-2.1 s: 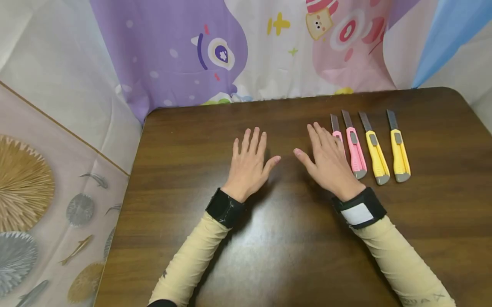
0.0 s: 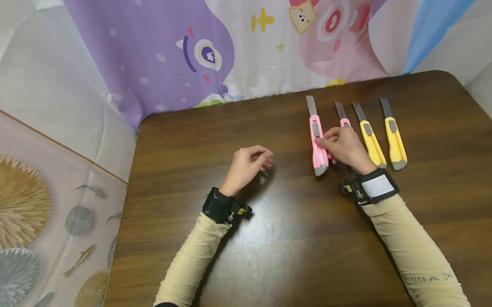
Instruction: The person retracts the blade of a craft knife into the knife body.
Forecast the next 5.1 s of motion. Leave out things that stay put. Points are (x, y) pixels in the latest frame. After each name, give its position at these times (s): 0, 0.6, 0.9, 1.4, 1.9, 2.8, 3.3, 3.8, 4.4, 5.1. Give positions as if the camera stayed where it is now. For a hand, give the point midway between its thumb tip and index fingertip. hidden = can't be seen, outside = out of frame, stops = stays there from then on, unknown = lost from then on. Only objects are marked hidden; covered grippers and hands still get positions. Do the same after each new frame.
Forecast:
pink craft knife: (317, 141) (292, 141) (293, 140) (299, 142) (304, 145) (305, 147) (307, 147) (303, 145) (306, 142) (308, 141)
left hand: (268, 154) (288, 169) (289, 171) (292, 174) (295, 177) (296, 178) (296, 178) (294, 177) (292, 173) (292, 172)
right hand: (314, 142) (289, 148) (288, 147) (293, 137) (296, 137) stops

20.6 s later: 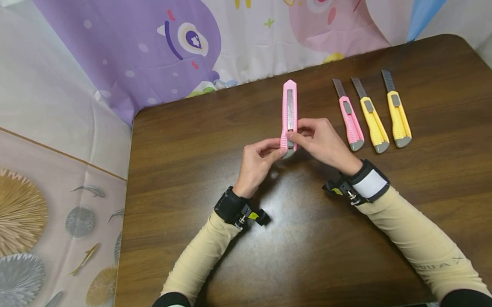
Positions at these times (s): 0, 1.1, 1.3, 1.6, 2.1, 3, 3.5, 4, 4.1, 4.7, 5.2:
pink craft knife: (289, 119) (289, 119) (289, 119) (288, 117) (272, 138) (237, 148) (229, 149) stops
left hand: (281, 146) (282, 147) (282, 147) (280, 145) (265, 136) (233, 142) (226, 144) (224, 145) (224, 145) (221, 143) (225, 129)
right hand: (283, 135) (282, 137) (282, 136) (282, 135) (271, 153) (270, 157) (271, 158) (271, 158) (271, 158) (278, 147) (332, 107)

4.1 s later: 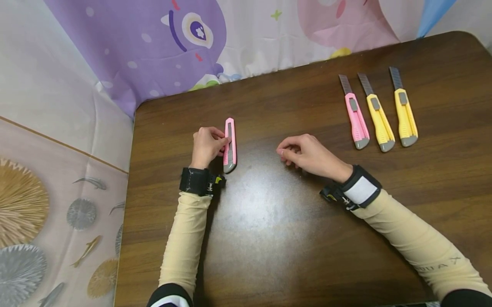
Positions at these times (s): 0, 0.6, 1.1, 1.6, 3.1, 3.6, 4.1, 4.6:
pink craft knife: (356, 116) (356, 116) (356, 116) (354, 116) (323, 111) (301, 117) (302, 119) (313, 125)
left hand: (227, 140) (224, 138) (229, 124) (269, 141) (285, 151) (291, 151) (292, 153) (297, 158)
right hand: (275, 154) (282, 144) (338, 104) (347, 117) (316, 118) (295, 129) (296, 121) (305, 113)

